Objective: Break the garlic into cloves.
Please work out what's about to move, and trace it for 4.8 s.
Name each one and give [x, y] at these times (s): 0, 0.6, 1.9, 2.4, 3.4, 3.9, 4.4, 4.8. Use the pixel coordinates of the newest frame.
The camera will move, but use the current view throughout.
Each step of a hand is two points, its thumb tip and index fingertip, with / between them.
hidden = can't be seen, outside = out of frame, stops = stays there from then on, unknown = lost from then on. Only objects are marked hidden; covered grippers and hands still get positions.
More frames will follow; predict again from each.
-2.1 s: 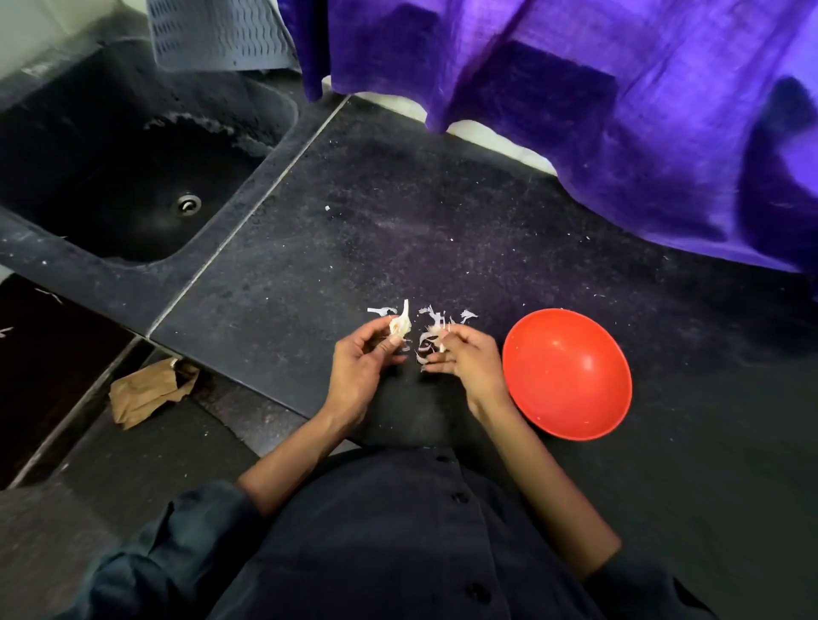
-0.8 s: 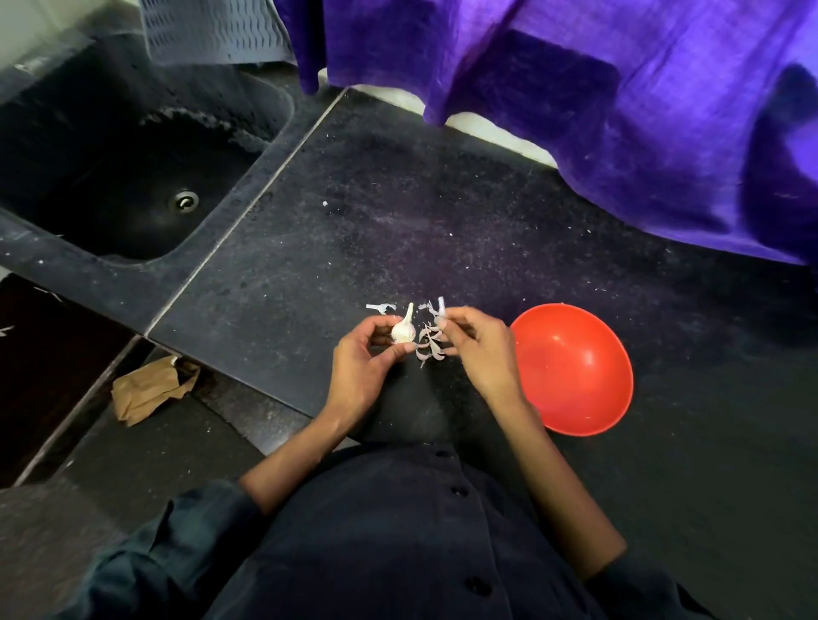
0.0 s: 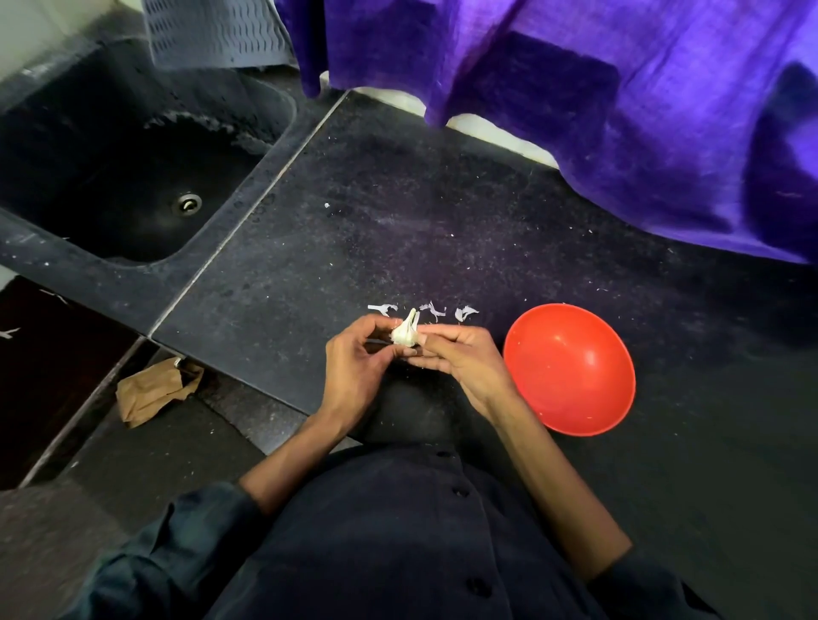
white garlic bulb: [405, 334] [403, 332] [390, 326] [385, 326] [398, 332] stops
left hand: [407, 349]/[403, 327] [408, 347]/[404, 324] [400, 342]/[386, 321] [395, 342]/[383, 318] [401, 348]/[398, 325] stops
right hand: [420, 339]/[412, 331] [418, 335]/[407, 332] [413, 337]/[405, 335] [408, 344]/[418, 346] [413, 338]/[401, 325] [412, 336]/[398, 331] [413, 340]/[404, 329] [418, 336]/[404, 334]

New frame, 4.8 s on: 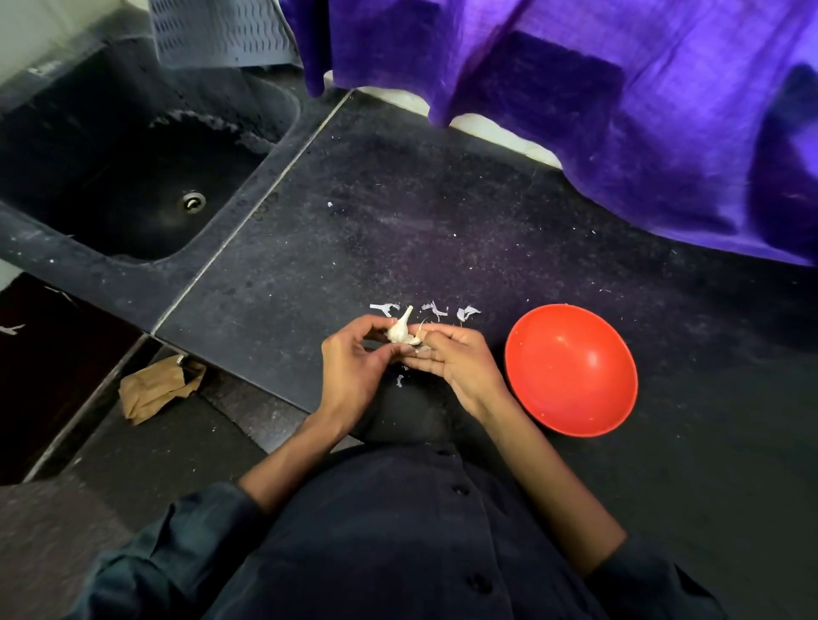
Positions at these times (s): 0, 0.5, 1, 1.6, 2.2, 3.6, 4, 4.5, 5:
slender garlic cloves: [414, 340] [415, 348] [414, 351] [418, 350] [419, 353] [438, 347] [437, 352] [435, 344] [437, 339]
right hand: [420, 336]/[406, 334] [413, 340]/[404, 331] [403, 340]/[398, 333] [419, 341]/[406, 338] [407, 334]/[404, 329] [439, 345]/[435, 340] [438, 350]/[436, 351] [446, 341]/[438, 343] [447, 341]/[435, 340]

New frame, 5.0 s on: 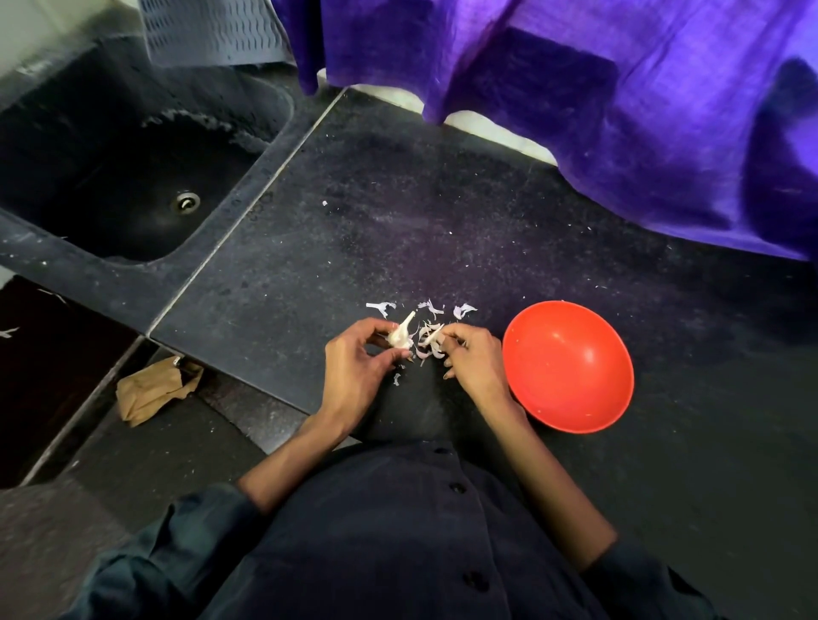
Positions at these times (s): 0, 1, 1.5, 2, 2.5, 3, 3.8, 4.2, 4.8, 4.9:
left hand: [409, 354]/[401, 331] [410, 352]/[399, 328] [409, 352]/[400, 330] [411, 354]/[402, 331] [410, 352]/[401, 322] [405, 353]/[400, 316] [409, 348]/[405, 324] [399, 355]/[402, 335] stops
right hand: [443, 339]/[432, 338] [461, 351]/[433, 333] [447, 342]/[426, 325] [435, 324]/[433, 325] [406, 340]/[402, 327] [403, 343]/[395, 327] [405, 341]/[396, 328] [403, 346]/[389, 332] [394, 347]/[390, 336] [395, 346]/[389, 335]

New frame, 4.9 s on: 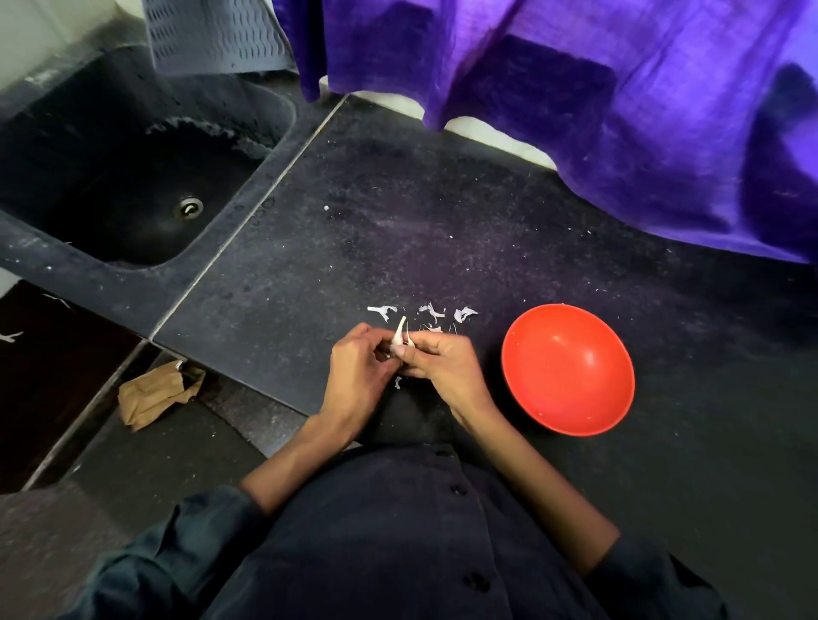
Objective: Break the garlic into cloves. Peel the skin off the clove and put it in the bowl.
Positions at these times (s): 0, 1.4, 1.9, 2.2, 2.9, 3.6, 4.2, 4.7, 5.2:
white garlic bulb: [399, 340] [408, 337] [414, 339] [412, 339] [402, 340] [414, 347] [409, 349] [412, 357] [411, 350]
left hand: [393, 358]/[400, 342] [410, 352]/[406, 327] [416, 354]/[412, 344] [410, 357]/[408, 348] [401, 350]/[398, 338] [410, 355]/[409, 345] [405, 355]/[406, 345] [408, 363]/[413, 356] [406, 355]/[409, 349]
right hand: [396, 349]/[390, 338] [418, 336]/[413, 329] [417, 344]/[413, 343] [417, 346]/[413, 346] [443, 338]/[434, 329] [416, 339]/[407, 346] [413, 349]/[407, 342] [410, 357]/[413, 359] [413, 351]/[411, 355]

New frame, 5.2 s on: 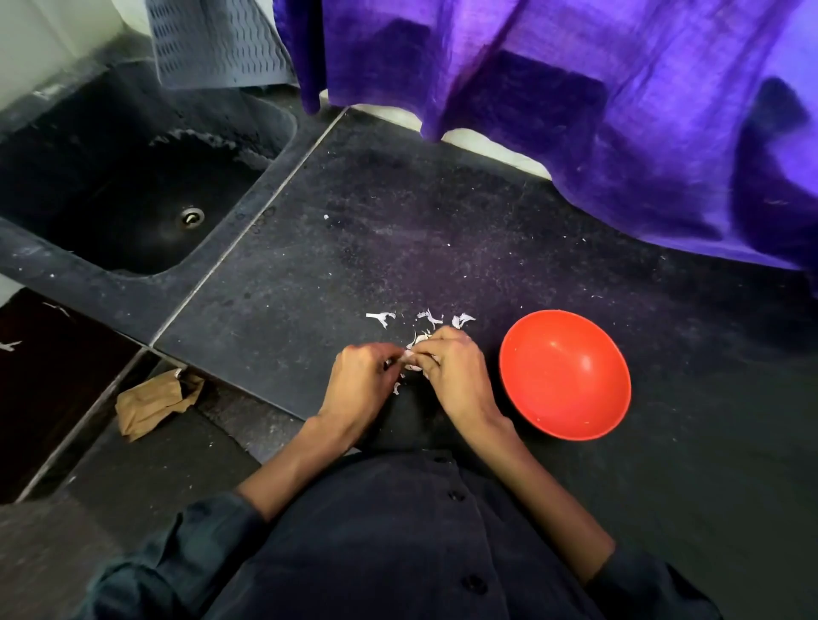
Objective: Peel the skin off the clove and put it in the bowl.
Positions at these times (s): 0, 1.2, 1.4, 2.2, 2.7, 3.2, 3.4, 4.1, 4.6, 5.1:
white garlic bulb: [409, 355] [441, 346] [444, 342] [426, 371] [417, 370] [440, 379] [449, 383] [438, 375] [413, 371] [395, 377]
left hand: [404, 360]/[408, 354] [383, 340]/[380, 328] [381, 332]/[383, 320] [413, 372]/[417, 363] [403, 361]/[406, 365] [427, 368]/[427, 376] [439, 380]/[438, 381] [426, 377]/[424, 370] [399, 375]/[401, 370] [388, 380]/[389, 374]
right hand: [411, 357]/[409, 360] [444, 347]/[435, 340] [445, 348]/[438, 339] [426, 381]/[430, 352] [445, 375]/[434, 367] [449, 378]/[443, 370] [462, 378]/[454, 379] [447, 376]/[439, 376] [448, 372]/[440, 363] [455, 392]/[438, 376]

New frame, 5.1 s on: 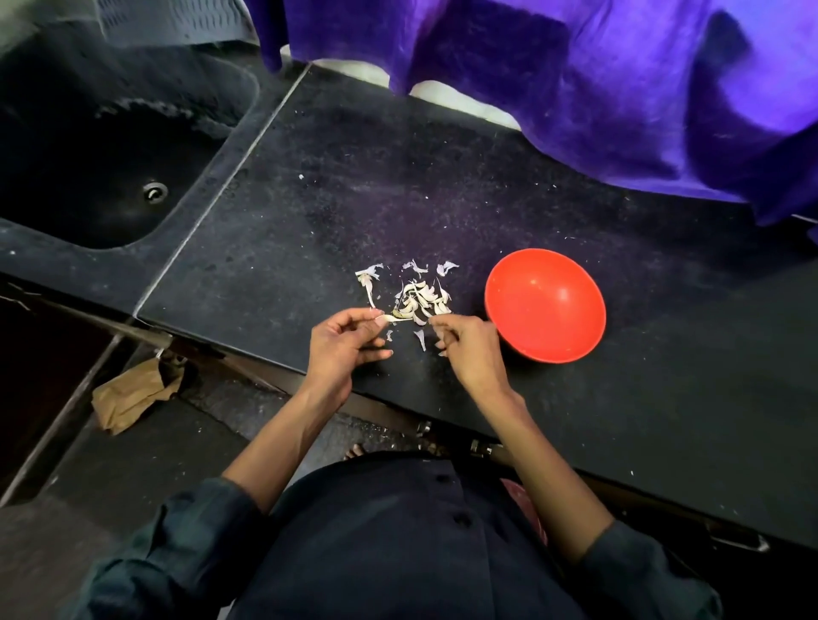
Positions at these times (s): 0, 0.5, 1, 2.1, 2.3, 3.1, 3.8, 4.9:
white garlic bulb: [390, 318] [408, 330] [409, 316] [413, 308] [414, 312] [420, 313] [424, 314] [431, 309]
left hand: [383, 322]/[383, 316] [395, 330]/[400, 326] [403, 315]/[386, 284] [394, 307]/[373, 294] [395, 309]/[376, 298] [407, 314]/[395, 270] [412, 311]/[383, 300] [406, 308]/[419, 296]
right hand: [446, 332]/[429, 319] [408, 336]/[404, 316] [413, 320]/[410, 307] [417, 311]/[416, 304] [415, 313]/[413, 310] [426, 316]/[419, 307] [429, 315]/[423, 308] [433, 313]/[432, 301]

